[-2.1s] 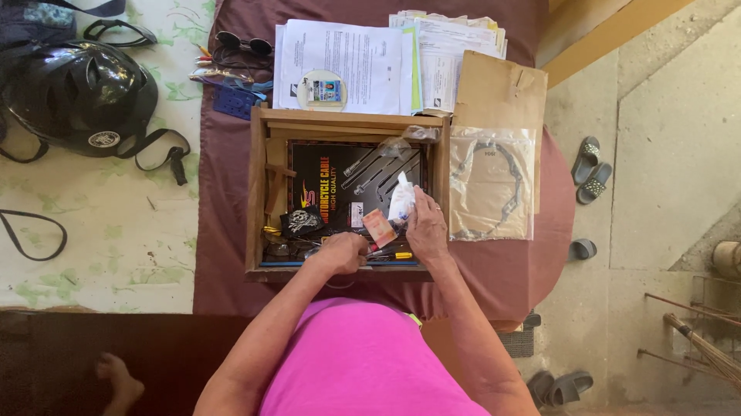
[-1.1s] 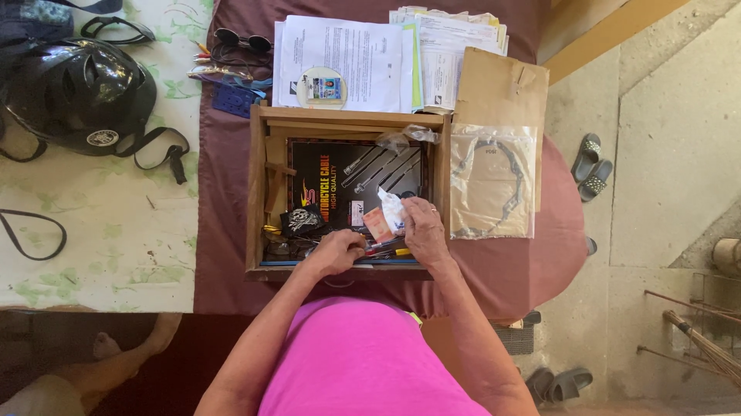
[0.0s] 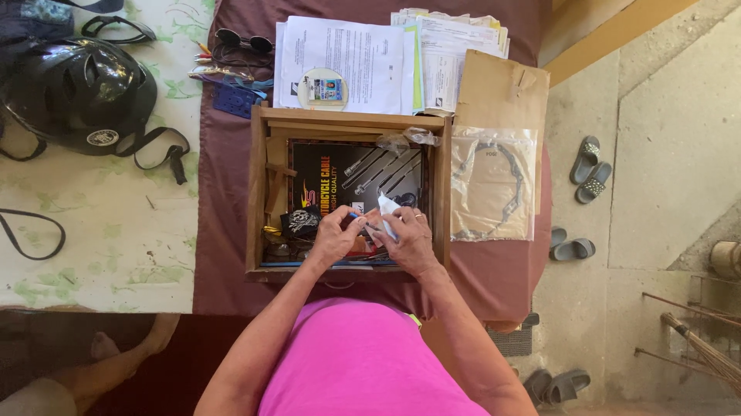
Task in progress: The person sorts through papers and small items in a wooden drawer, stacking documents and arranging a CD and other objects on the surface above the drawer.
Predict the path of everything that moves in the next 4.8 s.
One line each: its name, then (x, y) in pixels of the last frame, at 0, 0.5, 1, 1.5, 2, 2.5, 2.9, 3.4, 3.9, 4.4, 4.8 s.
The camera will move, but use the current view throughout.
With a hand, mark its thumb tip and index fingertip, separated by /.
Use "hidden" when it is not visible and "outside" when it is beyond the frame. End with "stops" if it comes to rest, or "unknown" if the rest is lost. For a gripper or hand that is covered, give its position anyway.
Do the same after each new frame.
blue pen: (366, 224) (366, 223) (364, 219) (362, 216) (352, 203) (351, 175) (357, 147) (376, 99) stops
crumpled white wrapper: (388, 208) (385, 214) (382, 212) (382, 208) (379, 201) (390, 225) (397, 224) stops
left hand: (362, 221)/(363, 217) (360, 218)/(362, 215) (362, 222)/(363, 215) (360, 214)/(360, 208) (349, 195)/(349, 193) (332, 164)/(337, 163) (336, 140)/(337, 141) (356, 96)/(355, 97) stops
right hand: (374, 232)/(383, 218) (378, 234)/(376, 228) (376, 233)/(374, 228) (371, 229)/(374, 221) (365, 211)/(366, 208) (366, 177)/(367, 175) (375, 146)/(373, 141) (390, 96)/(391, 93) (392, 108)/(390, 104) stops

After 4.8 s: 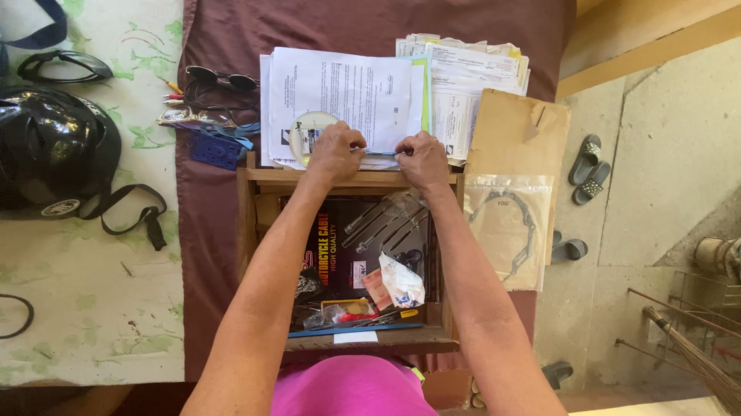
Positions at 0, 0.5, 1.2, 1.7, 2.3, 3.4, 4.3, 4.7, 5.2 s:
crumpled white wrapper: (401, 282) (401, 282) (401, 282) (401, 282) (401, 282) (437, 341) outside stops
small orange packet: (377, 289) (377, 289) (377, 289) (377, 289) hidden (387, 278) stops
yellow plastic case: (346, 309) (346, 309) (346, 309) (346, 309) hidden (360, 316) (343, 298) (347, 303) (352, 304)
left hand: (363, 153)/(361, 149) (356, 136)/(358, 141) (359, 131)/(357, 138) (372, 234)/(377, 232) (347, 311)/(352, 301) (353, 313)/(353, 312) (359, 337)/(352, 328) (372, 338)/(360, 331) (386, 341)/(371, 328)
right hand: (397, 158)/(395, 154) (394, 156)/(397, 151) (398, 145)/(401, 141) (377, 237)/(377, 234) (368, 317)/(371, 312) (390, 304)/(385, 293) (380, 324)/(391, 312) (381, 319)/(388, 313) (385, 317)/(383, 315)

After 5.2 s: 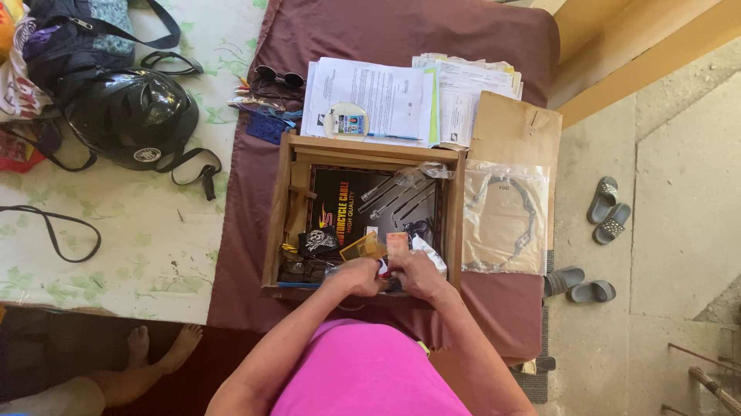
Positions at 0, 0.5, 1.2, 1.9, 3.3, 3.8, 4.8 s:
long blue hacksaw blade: (351, 287) (337, 284) (339, 285) (341, 284) (347, 249) stops
small red and white printed box: (382, 268) (374, 270) (368, 273) (369, 272) (375, 269) stops
left hand: (389, 287)/(377, 281) (366, 266)/(364, 272) (345, 275)/(344, 275) (359, 279)/(359, 284) (372, 282)/(364, 285) (370, 278)/(366, 282) (367, 275)/(363, 281)
right hand: (391, 273)/(389, 272) (392, 283)/(387, 277) (381, 286)/(380, 282) (375, 280)/(378, 280) (378, 283)/(392, 282) (377, 282)/(388, 285) (374, 283)/(378, 283)

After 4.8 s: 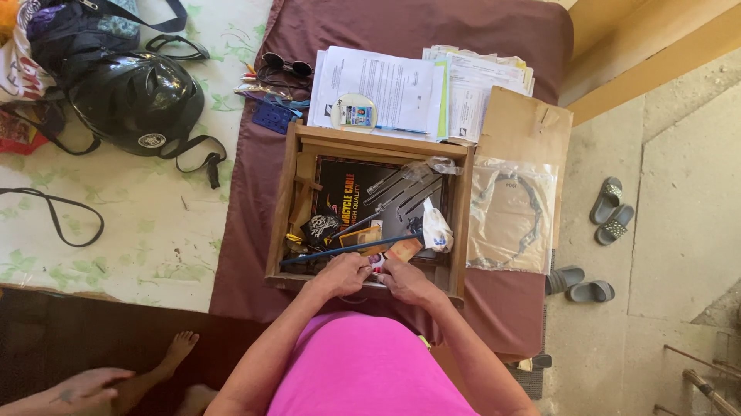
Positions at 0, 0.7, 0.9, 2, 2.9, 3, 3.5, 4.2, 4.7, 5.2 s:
black pen: hidden hidden hidden hidden hidden hidden (370, 237) (370, 235) (372, 204) (388, 158)
left hand: (371, 270)/(366, 275) (373, 267)/(376, 265) (372, 245)/(378, 242) (358, 244)/(360, 241) (349, 229)/(347, 225) (353, 228)/(350, 227) (350, 224)/(347, 224) (350, 225)/(348, 221) (360, 208)/(365, 205) (371, 164)/(380, 163)
right hand: (377, 278)/(381, 277) (380, 273)/(379, 267) (385, 249)/(384, 253) (412, 223)/(404, 217) (400, 230)/(398, 226) (394, 227)/(393, 219) (389, 237)/(390, 224) (387, 234)/(389, 218) (384, 208)/(377, 196) (408, 166)/(393, 158)

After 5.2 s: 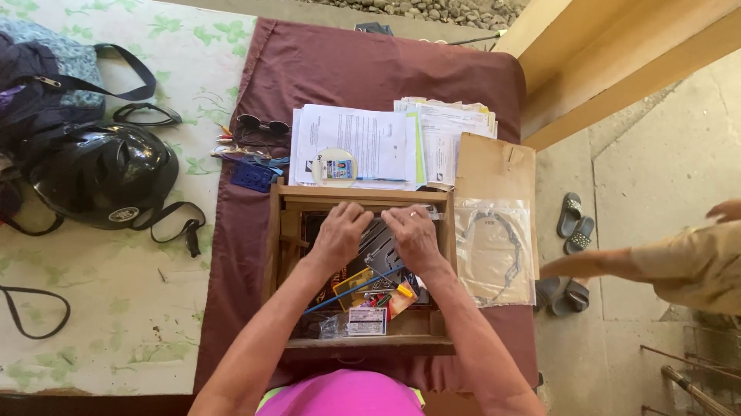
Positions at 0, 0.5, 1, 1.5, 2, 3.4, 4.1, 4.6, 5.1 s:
black pen: (376, 215) (385, 181) stops
left hand: (361, 222)/(369, 221) (360, 183)/(377, 184) (367, 179)/(374, 176) (368, 174)/(374, 171) (371, 178)/(373, 173) (370, 157)/(366, 166) (364, 221)/(367, 223) (364, 291)/(371, 290) (358, 304)/(363, 298)
right hand: (397, 221)/(381, 215) (402, 182)/(392, 181) (394, 174)/(392, 178) (392, 178)/(390, 171) (390, 184)/(389, 174) (388, 162)/(397, 169) (391, 230)/(391, 224) (391, 283)/(390, 279) (397, 299)/(397, 286)

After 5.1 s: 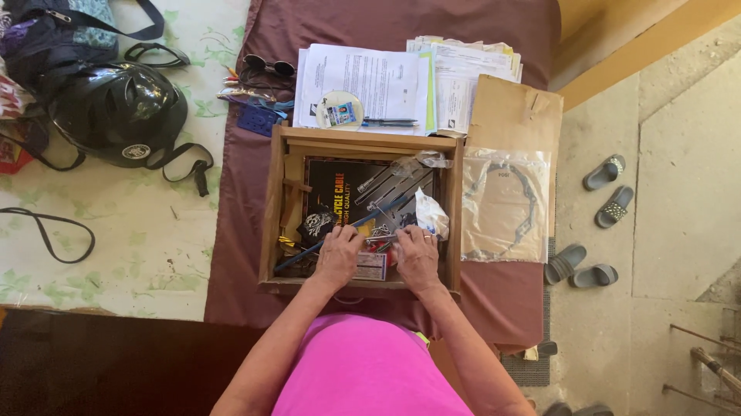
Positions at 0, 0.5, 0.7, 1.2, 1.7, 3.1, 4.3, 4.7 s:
thin metal rod: hidden (375, 238) (375, 237) (372, 233) (374, 239) (379, 230) (389, 150) (390, 125)
left hand: (356, 248)/(361, 242) (355, 242)/(354, 243) (352, 242)/(354, 241) (349, 233)/(352, 236) (359, 237)/(360, 238) (372, 234)/(366, 238) (372, 153)/(378, 156) (376, 127)/(379, 132)
right hand: (396, 245)/(397, 231) (398, 247)/(395, 231) (397, 246)/(394, 231) (396, 240)/(398, 224) (391, 241)/(390, 239) (390, 236)/(385, 235) (405, 151)/(395, 153) (408, 128)/(395, 127)

